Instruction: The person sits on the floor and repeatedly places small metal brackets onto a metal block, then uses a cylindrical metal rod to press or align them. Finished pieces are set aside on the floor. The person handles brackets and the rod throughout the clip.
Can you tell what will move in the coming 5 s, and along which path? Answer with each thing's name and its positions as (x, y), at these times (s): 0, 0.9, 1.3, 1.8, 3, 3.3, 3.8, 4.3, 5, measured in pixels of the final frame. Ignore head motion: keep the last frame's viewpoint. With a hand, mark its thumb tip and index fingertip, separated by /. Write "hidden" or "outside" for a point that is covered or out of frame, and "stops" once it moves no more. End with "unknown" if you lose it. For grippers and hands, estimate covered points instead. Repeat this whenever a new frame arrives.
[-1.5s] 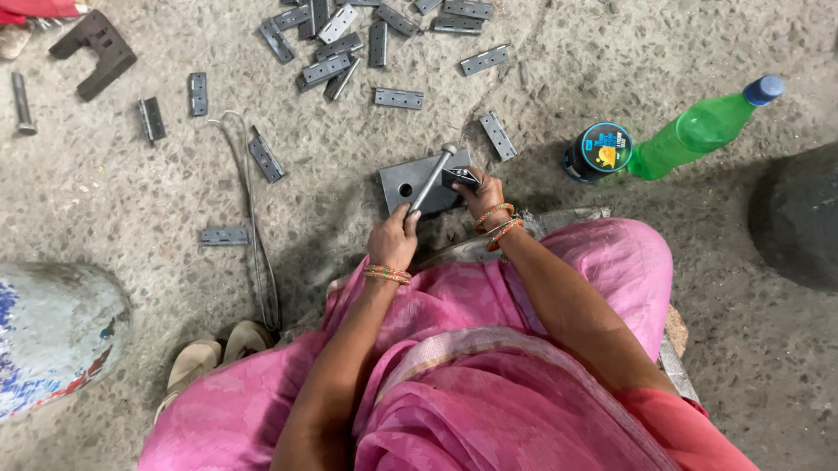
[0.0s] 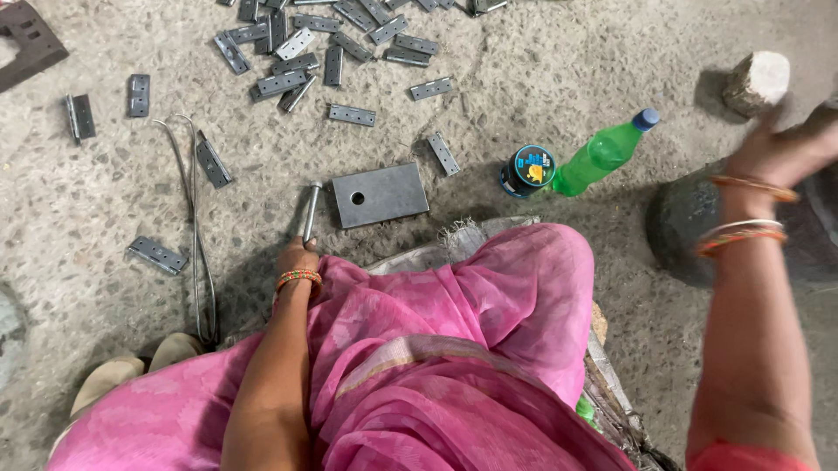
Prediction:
long steel bolt rod: (312, 213) (302, 233) (301, 230) (306, 225) (303, 225) (366, 151) (396, 170) (474, 138) (351, 182)
grey metal hinge: (443, 154) (440, 164) (426, 185) (429, 189) (422, 192) (417, 193) (408, 196) (412, 192) (417, 185)
left hand: (314, 233)/(305, 237) (307, 261)/(295, 262) (306, 257)/(293, 260) (311, 250)/(299, 253) (306, 246)/(295, 250) (354, 181)/(346, 184) (376, 180)/(373, 173) (432, 160)/(432, 142) (343, 202)/(339, 203)

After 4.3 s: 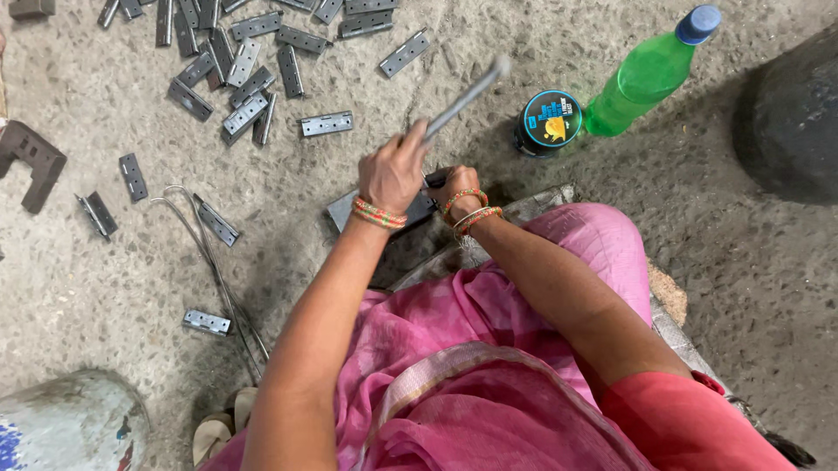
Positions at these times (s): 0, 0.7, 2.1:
long steel bolt rod: (461, 102) (351, 186) (383, 193)
grey metal hinge: (419, 173) (423, 164) (399, 183)
left hand: (419, 147)/(413, 125) (350, 210)/(348, 210) (388, 220)/(385, 233)
right hand: (422, 190)/(427, 177) (422, 174)/(426, 159) (408, 190)/(407, 180)

